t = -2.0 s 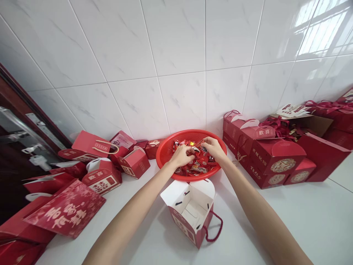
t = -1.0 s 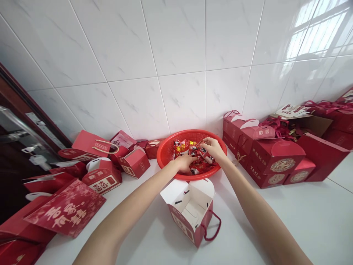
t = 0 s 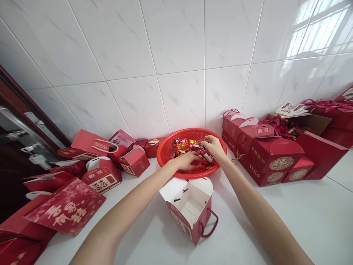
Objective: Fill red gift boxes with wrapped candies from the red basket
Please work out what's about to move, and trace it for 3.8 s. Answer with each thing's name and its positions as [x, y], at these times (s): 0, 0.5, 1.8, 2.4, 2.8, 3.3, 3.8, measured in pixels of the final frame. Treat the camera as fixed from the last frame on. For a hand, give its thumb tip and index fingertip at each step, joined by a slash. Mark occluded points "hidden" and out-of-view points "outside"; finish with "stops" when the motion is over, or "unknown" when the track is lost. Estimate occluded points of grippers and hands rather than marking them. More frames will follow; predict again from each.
left hand: [194, 166]/[201, 165] [192, 167]/[198, 171] [191, 173]/[199, 170] [190, 175]/[199, 173] [192, 173]/[199, 175] [196, 148]/[196, 144] [198, 147]/[195, 147]

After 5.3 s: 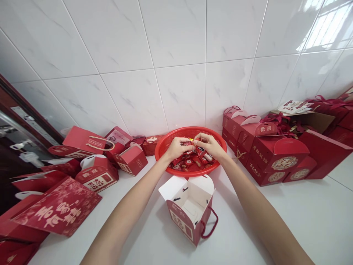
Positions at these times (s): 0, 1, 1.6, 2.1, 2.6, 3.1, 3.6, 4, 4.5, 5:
handful of red wrapped candies: [191, 144] [191, 144] [191, 144] [190, 145] [184, 147] [178, 160] [179, 163] [181, 162] [180, 162] [186, 161]
left hand: [197, 148]/[193, 149] [198, 147]/[194, 147] [197, 143]/[193, 148] [194, 139]/[191, 145] [188, 144]/[185, 153] [177, 153]/[181, 160] [179, 160]/[180, 167] [176, 160]/[178, 168] [175, 160]/[176, 168] [176, 169]/[185, 154]
right hand: [193, 141]/[196, 144] [195, 140]/[197, 142] [194, 139]/[197, 143] [193, 138]/[196, 142] [186, 138]/[189, 144] [181, 156]/[191, 160] [187, 165]/[190, 168] [181, 164]/[188, 166] [179, 163]/[184, 166] [191, 155]/[195, 159]

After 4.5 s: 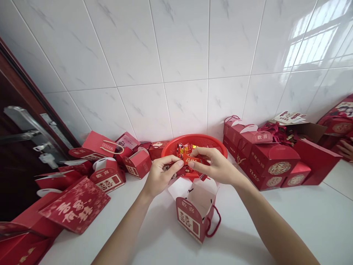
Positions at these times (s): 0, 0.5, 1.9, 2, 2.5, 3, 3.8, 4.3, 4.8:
red gift box with cord handles: [195, 210] [195, 210] [200, 227] [201, 228] [197, 223] [195, 228] [195, 216] stops
handful of red wrapped candies: [188, 163] [192, 163] [200, 224] [201, 225] [194, 225] stops
left hand: [183, 161]/[183, 168] [184, 170]/[190, 157] [183, 239]/[199, 203] [183, 240]/[199, 203] [184, 239]/[194, 202] [186, 237]/[186, 209] [191, 209]/[184, 206] [192, 208]/[174, 228] [190, 246]/[184, 239]
right hand: [187, 163]/[190, 166] [197, 157]/[200, 161] [198, 192]/[192, 193] [198, 193]/[192, 194] [199, 205]/[193, 213] [205, 231]/[202, 230] [209, 219]/[199, 193] [213, 209]/[201, 189] [203, 206]/[200, 187]

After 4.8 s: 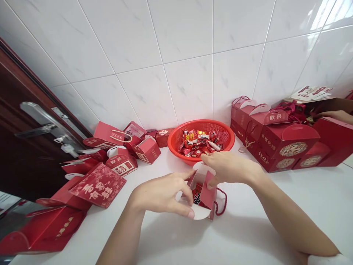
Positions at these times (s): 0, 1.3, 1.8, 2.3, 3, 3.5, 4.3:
red gift box with cord handles: [202, 196] [200, 198] [197, 193] [198, 194] [198, 193] [200, 190] [201, 176]
left hand: [197, 219]/[192, 213] [197, 198]/[202, 185] [193, 199]/[191, 177] [197, 198]/[191, 176] [193, 193]/[194, 172] [197, 190]/[192, 184] [191, 159]/[195, 140]

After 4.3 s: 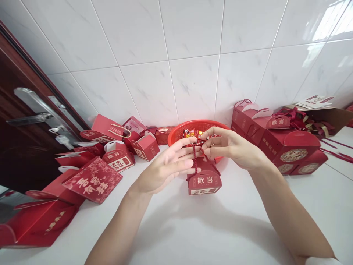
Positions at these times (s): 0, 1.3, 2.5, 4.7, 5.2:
red gift box with cord handles: [204, 177] [210, 188] [211, 188] [327, 182] [327, 182]
left hand: [195, 158]/[199, 140] [203, 180]/[201, 149] [207, 181]/[202, 176] [173, 138]/[175, 138] [139, 147]/[143, 149]
right hand: [205, 153]/[204, 142] [206, 165]/[203, 157] [210, 166]/[206, 163] unknown

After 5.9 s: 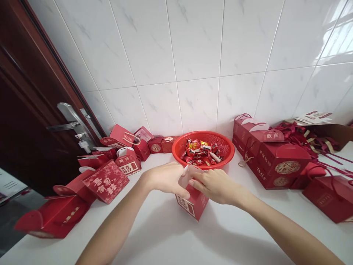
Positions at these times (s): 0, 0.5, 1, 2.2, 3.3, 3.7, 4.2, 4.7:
small red gift box with white lining: [192, 195] [195, 191] [200, 201] [204, 193] stops
small bunch of wrapped candies: hidden hidden hidden [206, 149] [207, 147] [213, 145] [209, 144] [208, 143]
left hand: [191, 200]/[177, 186] [184, 205]/[180, 183] [181, 214]/[185, 187] [197, 169]/[201, 153] [207, 152]/[206, 145] [201, 157]/[209, 151] [204, 146]/[207, 140] [207, 145]/[206, 137]
right hand: [192, 181]/[198, 187] [213, 200]/[203, 180] [217, 221]/[212, 188] [208, 152]/[208, 147] [210, 149]/[209, 148] [213, 147]/[214, 143] [211, 143]/[213, 142] [210, 146]/[211, 146]

